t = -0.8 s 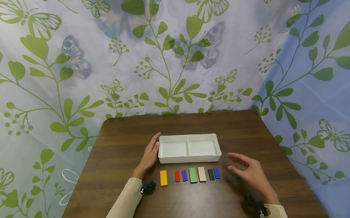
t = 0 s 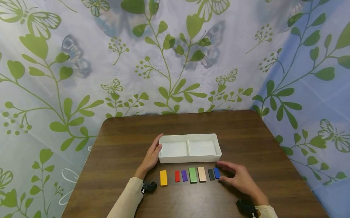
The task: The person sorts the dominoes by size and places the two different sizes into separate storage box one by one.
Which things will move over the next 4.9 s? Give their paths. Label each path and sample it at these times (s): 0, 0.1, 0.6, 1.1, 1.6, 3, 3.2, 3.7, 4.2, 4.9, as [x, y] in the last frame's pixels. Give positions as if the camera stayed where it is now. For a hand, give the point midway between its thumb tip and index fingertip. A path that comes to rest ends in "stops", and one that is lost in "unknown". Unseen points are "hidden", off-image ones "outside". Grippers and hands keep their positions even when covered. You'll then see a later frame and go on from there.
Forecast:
small blue domino: [217, 173] [217, 173] [217, 173] [217, 173] [219, 172] [212, 150] [208, 148] [200, 147] [194, 146] [191, 147]
right hand: [221, 172] [221, 172] [220, 173] [220, 172] [223, 171] [216, 150] [211, 148] [203, 147] [197, 145] [193, 145]

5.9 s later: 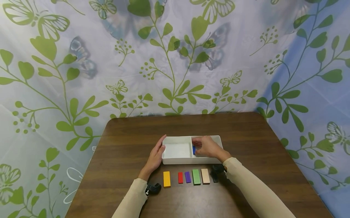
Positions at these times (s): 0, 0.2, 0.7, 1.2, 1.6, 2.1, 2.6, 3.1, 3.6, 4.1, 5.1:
right hand: [195, 149] [195, 149] [197, 147] [199, 147] [202, 147] [208, 154] [211, 162] [214, 170] [216, 173] stops

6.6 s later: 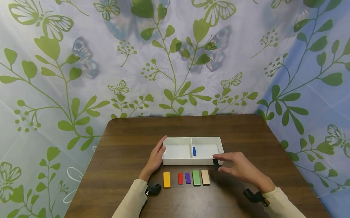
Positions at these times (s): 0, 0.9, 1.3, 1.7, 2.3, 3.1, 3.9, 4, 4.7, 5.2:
small black domino: [216, 164] [212, 153] [210, 151] [208, 150] [204, 149] [199, 150] stops
right hand: [219, 164] [215, 152] [212, 151] [210, 150] [205, 149] [201, 150] stops

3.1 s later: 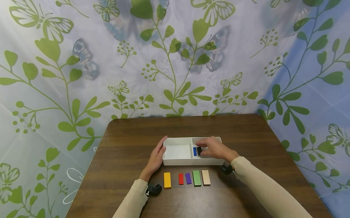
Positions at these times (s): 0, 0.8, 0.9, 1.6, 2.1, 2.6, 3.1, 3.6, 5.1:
right hand: [201, 150] [200, 151] [199, 151] [199, 151] [199, 150] [201, 148] [201, 150] [202, 153] [194, 174]

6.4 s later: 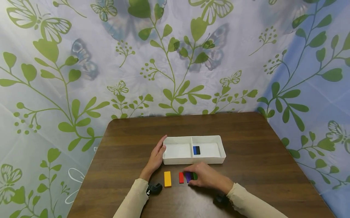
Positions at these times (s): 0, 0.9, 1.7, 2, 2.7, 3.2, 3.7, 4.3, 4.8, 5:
small purple domino: [188, 177] [188, 177] [188, 174] [189, 173] [196, 161] [202, 152] [205, 149] stops
right hand: [188, 178] [187, 178] [188, 175] [189, 174] [197, 162] [204, 153] [206, 150] [205, 149] stops

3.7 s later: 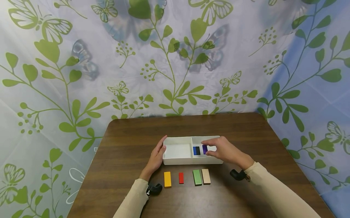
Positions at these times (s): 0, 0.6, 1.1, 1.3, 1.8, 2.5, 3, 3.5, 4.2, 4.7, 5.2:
right hand: [206, 150] [205, 149] [204, 149] [203, 149] [203, 150] [201, 150] [202, 149] [203, 148] [204, 150] [203, 154] [199, 161]

